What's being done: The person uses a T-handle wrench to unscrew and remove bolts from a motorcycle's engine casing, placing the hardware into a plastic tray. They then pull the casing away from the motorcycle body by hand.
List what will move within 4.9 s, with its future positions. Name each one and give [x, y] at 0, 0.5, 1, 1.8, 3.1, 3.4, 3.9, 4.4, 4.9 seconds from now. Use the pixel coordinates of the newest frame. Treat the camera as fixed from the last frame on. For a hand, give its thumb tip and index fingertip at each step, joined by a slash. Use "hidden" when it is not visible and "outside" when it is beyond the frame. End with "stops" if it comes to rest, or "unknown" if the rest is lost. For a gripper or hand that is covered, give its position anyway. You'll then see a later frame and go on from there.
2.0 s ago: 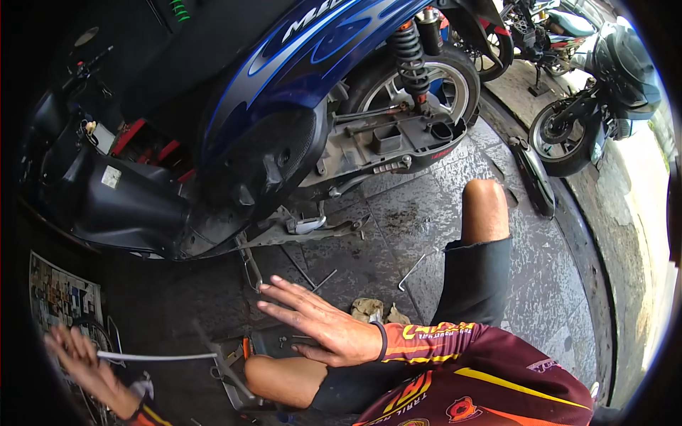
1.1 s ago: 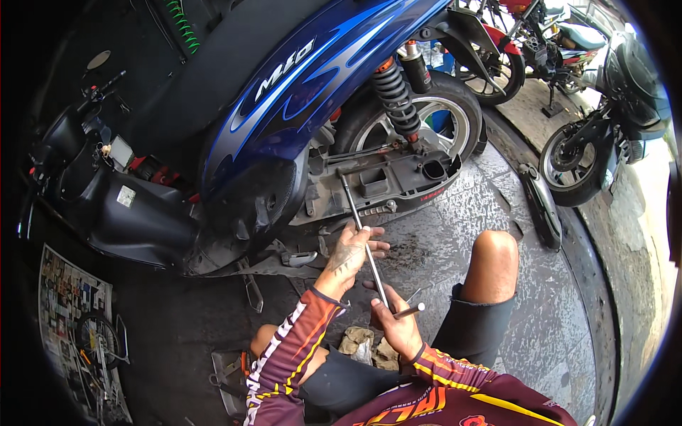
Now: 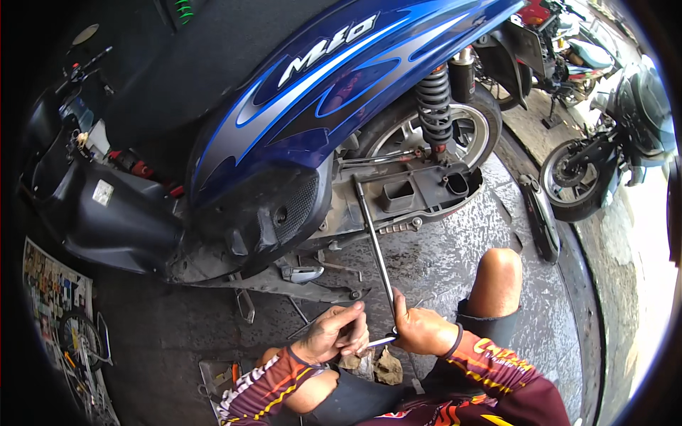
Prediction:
large T-handle socket wrench: [378, 259] [379, 258] [378, 274] [379, 260] [392, 312] stops
small T-handle socket wrench: [298, 311] [298, 311] [298, 311] [298, 311] [298, 295] [302, 295] [265, 374] [232, 394] [234, 392]
left hand: [358, 302]/[353, 338] [408, 296]/[410, 308] [399, 277]/[405, 289] [404, 278]/[408, 287] [306, 310]/[298, 313] [310, 313]/[306, 315] [264, 400]/[261, 398] [238, 416]/[235, 414] [239, 415]/[235, 414]
right hand: [400, 334]/[405, 286] [414, 350]/[454, 311] [382, 351]/[375, 327] [398, 360]/[391, 326] [407, 313]/[416, 312] [415, 309]/[413, 307] [395, 326]/[395, 322] [382, 346]/[382, 340] [374, 352]/[374, 344]

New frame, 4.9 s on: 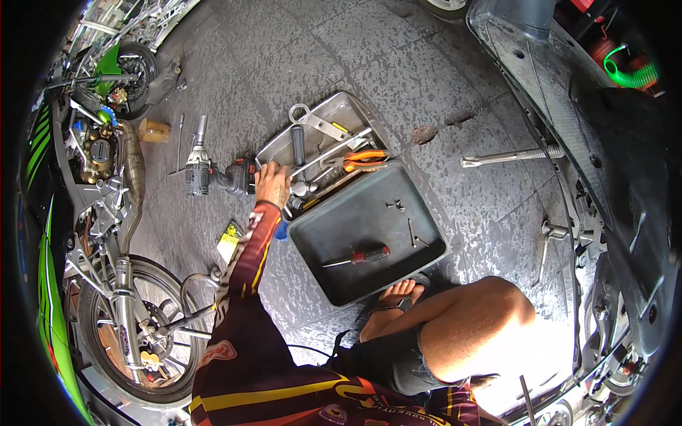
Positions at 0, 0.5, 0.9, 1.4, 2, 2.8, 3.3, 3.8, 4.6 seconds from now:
large T-handle socket wrench: [546, 403] [546, 403] [546, 403] [546, 403] [546, 403] [546, 403] [546, 403] [546, 403] [588, 384]
dark plastic tray: [367, 233] [367, 233] [367, 233] [367, 233] [353, 229] [433, 260] [488, 300] [520, 334] [529, 352]
red and black screwdriver: [359, 257] [359, 257] [359, 257] [336, 197] hidden hidden hidden hidden hidden
left hand: [293, 179]/[291, 172] [404, 246]/[409, 239] [314, 176]/[312, 167] [334, 211]/[326, 192] [305, 232]/[284, 221] [327, 239]/[324, 219] [468, 293]/[473, 273] [541, 351]/[548, 317] [567, 371]/[552, 377]
right hand: [454, 318]/[458, 311] [449, 273]/[453, 256] [483, 331]/[493, 324] [491, 356]/[503, 352] [475, 331]/[488, 327] [469, 300]/[475, 292] [507, 343]/[510, 341] [510, 382]/[508, 383] [520, 420]/[538, 408]

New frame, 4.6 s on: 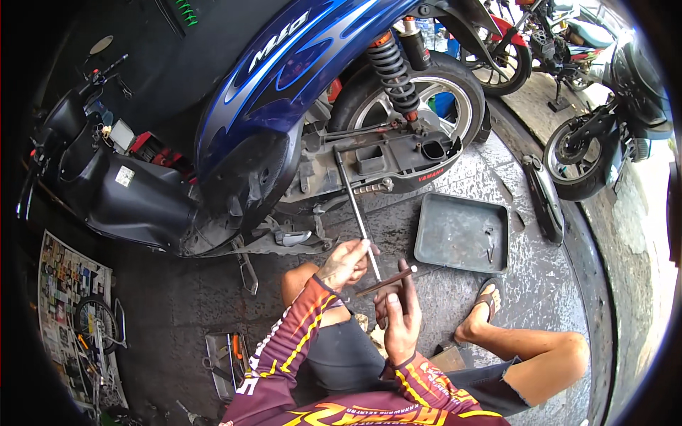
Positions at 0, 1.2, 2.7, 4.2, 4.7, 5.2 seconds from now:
large T-handle socket wrench: [357, 216] [361, 217] [359, 240] [386, 224] [411, 202] [425, 195]
left hand: [367, 239]/[378, 252] [372, 232]/[381, 242] [385, 263]/[389, 279] [408, 245]/[404, 252] [428, 217]/[427, 232] [429, 219]/[423, 221]
right hand: [392, 296]/[396, 270] [408, 285]/[412, 267] [354, 149]/[361, 145] [402, 283]/[409, 263] [428, 254]/[421, 250] [453, 240]/[433, 236]

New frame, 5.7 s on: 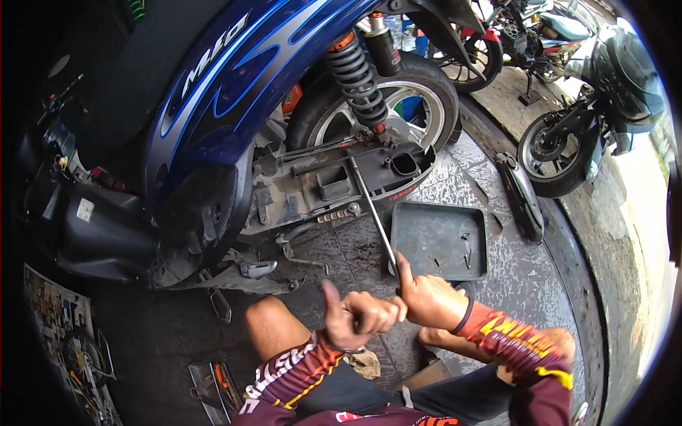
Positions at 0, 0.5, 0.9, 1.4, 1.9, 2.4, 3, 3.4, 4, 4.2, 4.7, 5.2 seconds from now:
large T-handle socket wrench: [378, 226] [391, 222] [390, 221] [388, 228] [388, 227] [390, 224] [393, 226] [390, 229] [390, 226] [394, 234] [395, 250] [433, 224]
left hand: [323, 280]/[360, 328] [410, 248]/[416, 268] [410, 246]/[415, 260] [405, 243]/[411, 254] [403, 241]/[411, 250] [414, 265]/[418, 275] [412, 251]/[417, 263] [410, 246]/[415, 260] [409, 244]/[414, 258] [415, 257]/[418, 271] [416, 274]/[417, 288] [450, 245]/[453, 258]
right hand: [407, 296]/[400, 261] [472, 288]/[494, 261] [371, 327]/[366, 305] [404, 322]/[393, 302] [455, 292]/[449, 273] [408, 331]/[411, 301] [422, 314]/[429, 285] [399, 360]/[404, 341] [399, 169]/[400, 163] [369, 157]/[373, 155] [403, 206]/[410, 199] [493, 256]/[469, 246]

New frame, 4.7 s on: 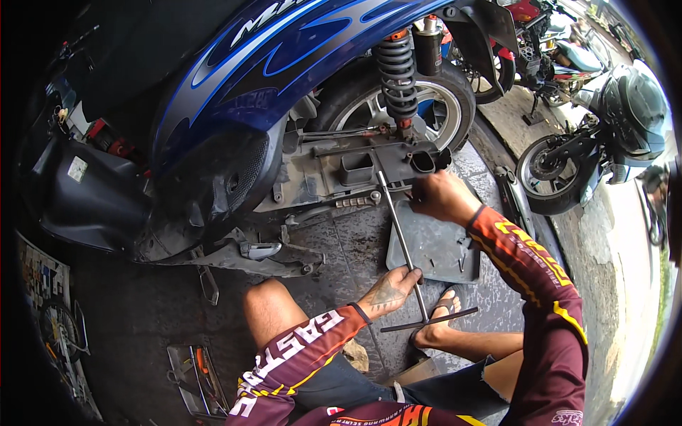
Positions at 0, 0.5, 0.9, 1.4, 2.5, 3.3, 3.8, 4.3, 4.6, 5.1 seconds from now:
large T-handle socket wrench: [403, 245] [441, 224] [443, 211] [449, 209] [444, 207] [463, 197] [445, 200] [454, 206] stops
left hand: [422, 270]/[420, 284] [456, 246]/[456, 259] [458, 223]/[459, 238] [461, 221]/[462, 235] [414, 245]/[445, 287] [483, 210]/[488, 223] [469, 220]/[468, 233] [482, 250]/[486, 261] [477, 246]/[479, 257] [473, 239]/[474, 250]
right hand: [416, 203]/[422, 197] [495, 260]/[474, 248] [492, 281]/[482, 251] [473, 271]/[468, 248] [468, 275]/[465, 234] [465, 283]/[460, 265] [488, 277]/[478, 273] [461, 292]/[465, 274] [466, 297]/[472, 274] [475, 297]/[480, 270]

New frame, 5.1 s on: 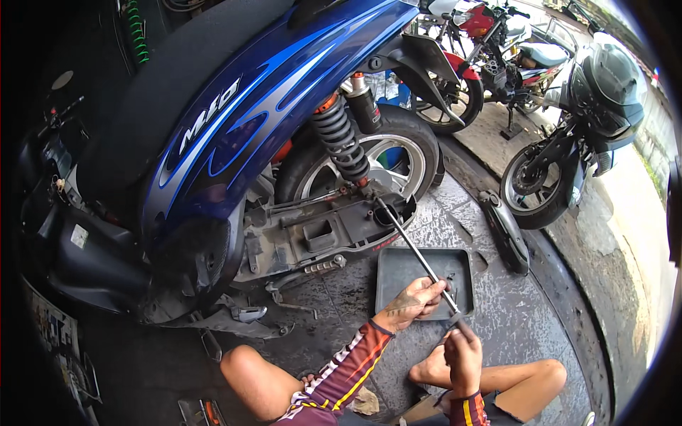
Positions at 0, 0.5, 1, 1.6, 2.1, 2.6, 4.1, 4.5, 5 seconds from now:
large T-handle socket wrench: [417, 256] [417, 255] [419, 258] [421, 258] [421, 264] [425, 256] [430, 283] [417, 282] [406, 277]
left hand: [444, 283]/[448, 292] [439, 277]/[443, 287] [439, 274]/[444, 284] [436, 263]/[442, 276] [444, 271]/[449, 283] [448, 276]/[449, 285] [455, 308]/[455, 314] [413, 269]/[416, 279] [404, 264]/[398, 267]
right hand: [452, 338]/[457, 310] [442, 348]/[448, 317] [467, 328]/[462, 313] [484, 305]/[494, 289] [483, 357]/[472, 352] [397, 203]/[408, 200] [459, 342]/[456, 322] [429, 313]/[427, 299] [418, 313]/[413, 296]

